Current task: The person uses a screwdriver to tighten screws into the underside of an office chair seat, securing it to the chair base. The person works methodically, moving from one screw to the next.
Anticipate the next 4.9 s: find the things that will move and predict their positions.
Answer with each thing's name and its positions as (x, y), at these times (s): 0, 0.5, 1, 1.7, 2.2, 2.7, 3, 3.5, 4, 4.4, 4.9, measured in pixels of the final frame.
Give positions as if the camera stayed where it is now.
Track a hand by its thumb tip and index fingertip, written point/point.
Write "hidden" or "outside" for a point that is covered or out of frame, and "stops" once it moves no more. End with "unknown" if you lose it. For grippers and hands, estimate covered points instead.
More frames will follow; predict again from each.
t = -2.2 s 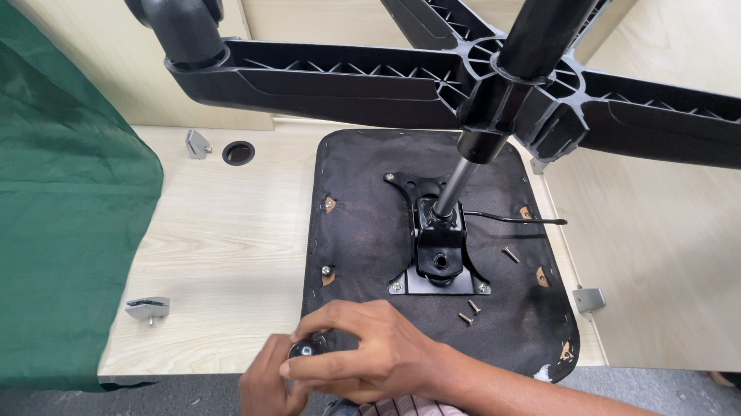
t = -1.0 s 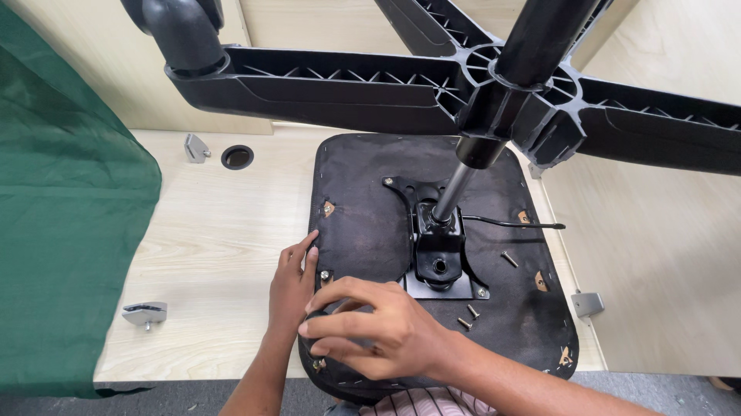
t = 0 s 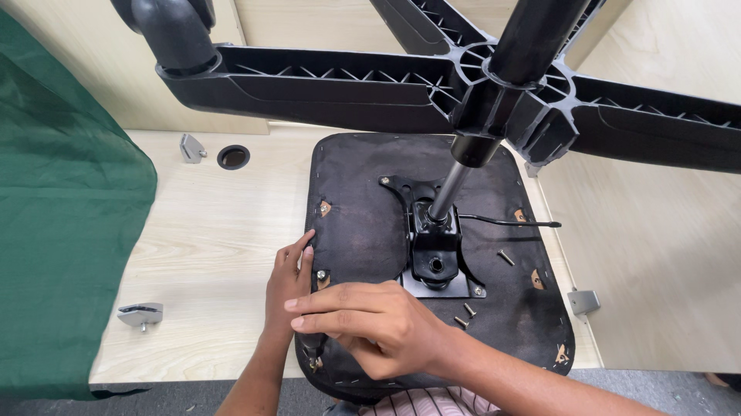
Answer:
black-handled screwdriver: (310, 339) (310, 327) (311, 329) hidden hidden (314, 335) (323, 324) (324, 330) (328, 331) (316, 343) (308, 344)
right hand: (336, 331)/(303, 326) (331, 315)/(296, 309) (314, 334)/(290, 312) (321, 371)/(289, 352) (328, 370)/(286, 361) (323, 356)/(290, 334) (330, 348)/(303, 314) (343, 350)/(323, 320) (326, 367)/(316, 332) (331, 357)/(302, 348) (317, 389)/(280, 367)

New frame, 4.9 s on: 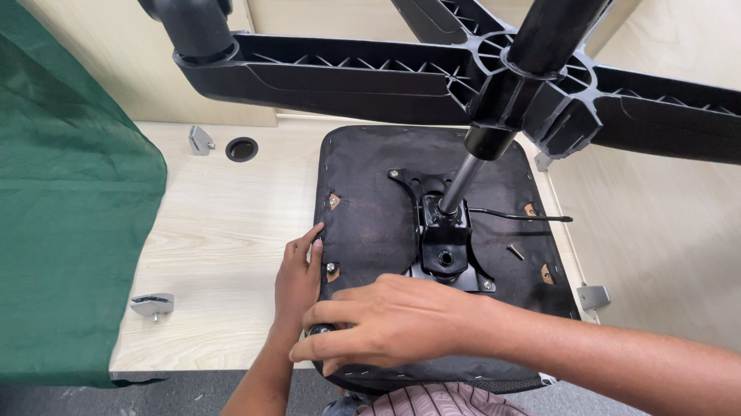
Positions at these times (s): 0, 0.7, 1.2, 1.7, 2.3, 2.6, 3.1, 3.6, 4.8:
right hand: (329, 380)/(293, 358) (337, 365)/(308, 348) (335, 366)/(306, 350) (330, 379)/(289, 357) (335, 333)/(295, 323) (348, 333)/(300, 326) (327, 355)/(300, 334) (337, 344)/(305, 335) (335, 341)/(310, 328)

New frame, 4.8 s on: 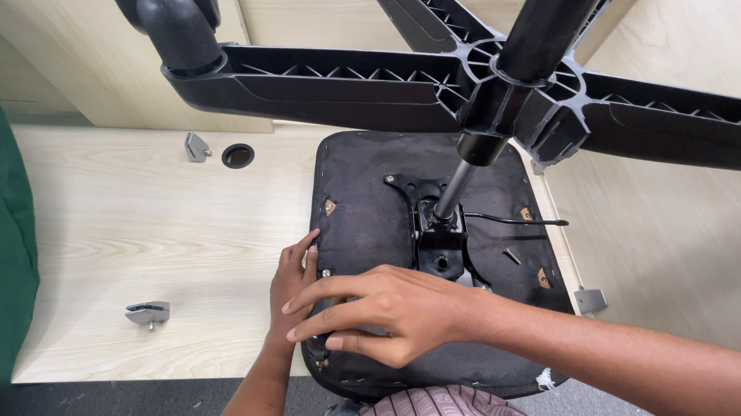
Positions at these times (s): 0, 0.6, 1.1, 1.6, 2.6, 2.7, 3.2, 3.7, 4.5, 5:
right hand: (327, 350)/(302, 337) (339, 346)/(296, 332) (332, 338)/(298, 325) (334, 363)/(306, 336) (332, 367)/(302, 340) (330, 357)/(289, 331) (333, 347)/(289, 330) (338, 352)/(294, 335) (334, 356)/(296, 331) (344, 345)/(301, 318)

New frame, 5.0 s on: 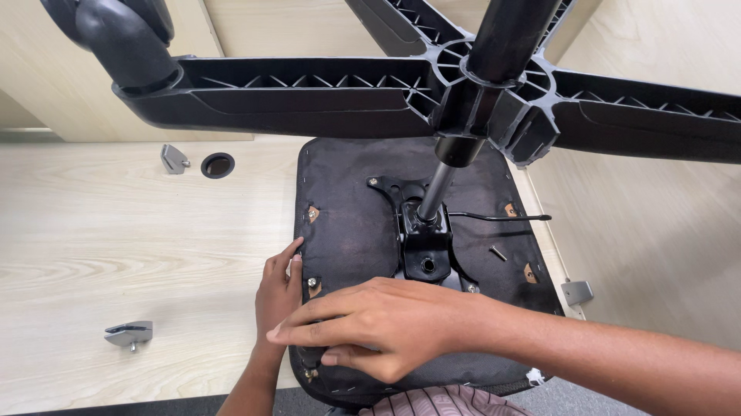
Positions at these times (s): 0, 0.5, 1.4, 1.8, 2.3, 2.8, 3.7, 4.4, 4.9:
black-handled screwdriver: (309, 351) (309, 349) (321, 336) (318, 335) (322, 334) (326, 339) (314, 347) (304, 348) (298, 355)
left hand: (298, 256)/(302, 240) (299, 257)/(302, 241) (298, 256)/(301, 240) (297, 256)/(301, 240) (296, 257)/(300, 239) (296, 257)/(300, 239) (297, 257)/(300, 241) (308, 374)/(301, 363) (314, 376)/(303, 368)
right hand: (326, 364)/(279, 340) (328, 353)/(277, 335) (325, 354)/(282, 320) (333, 344)/(298, 320) (315, 356)/(296, 319) (326, 373)/(344, 324) (318, 378)/(299, 344) (302, 376)/(293, 344) (298, 384)/(287, 349)

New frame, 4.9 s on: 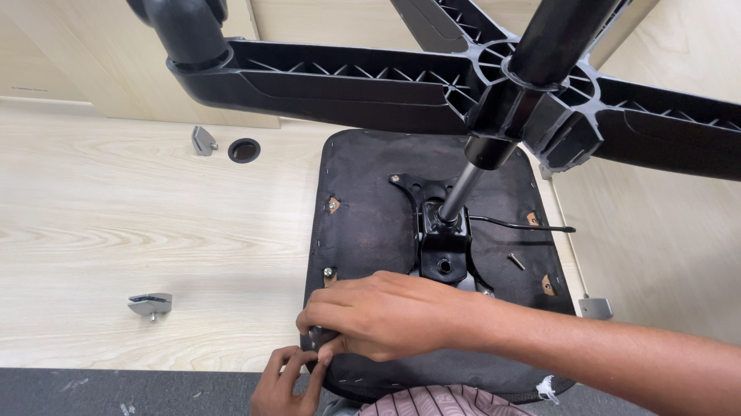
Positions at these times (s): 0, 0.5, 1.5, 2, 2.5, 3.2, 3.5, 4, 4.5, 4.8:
black-handled screwdriver: (321, 337) (314, 361) (307, 366) (310, 346) (309, 352) (322, 348) (348, 339) (458, 241) (538, 253) (515, 277)
left hand: (325, 363)/(315, 354) (320, 367)/(313, 345) (326, 367)/(308, 343) (327, 364)/(314, 339) (325, 364)/(307, 335) (325, 365)/(315, 339) (325, 361)/(316, 347) (345, 337)/(337, 323) (453, 320)/(454, 305) (470, 325)/(467, 306)
right hand: (320, 365)/(309, 331) (322, 378)/(289, 355) (312, 388)/(287, 360) (334, 351)/(282, 333) (324, 359)/(277, 343) (317, 381)/(301, 338) (339, 372)/(337, 341) (470, 220)/(461, 223) (567, 220)/(553, 233) (504, 231)/(510, 249)

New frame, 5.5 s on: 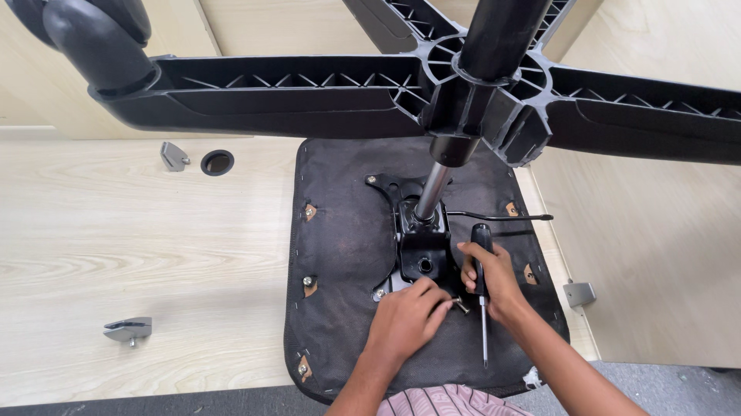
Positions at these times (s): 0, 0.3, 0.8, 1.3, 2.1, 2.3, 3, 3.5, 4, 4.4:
black-handled screwdriver: (482, 281) (477, 283) (514, 219) (545, 190) (532, 196) (531, 196) (534, 193) (533, 194) (552, 192) (565, 177)
silver screw: (452, 300) (427, 253) hidden hidden (513, 211) stops
left hand: (449, 302)/(444, 298) (424, 260)/(420, 260) (399, 259)/(390, 246) (397, 258)/(389, 251) stops
right hand: (462, 243)/(465, 253) (438, 254)/(438, 253) (486, 218)/(493, 225) (522, 199)/(528, 197) (513, 210)/(531, 210) (511, 210)/(526, 211) (512, 209)/(535, 203) (512, 214)/(532, 204) (548, 148)/(546, 155) (567, 160)/(584, 169)

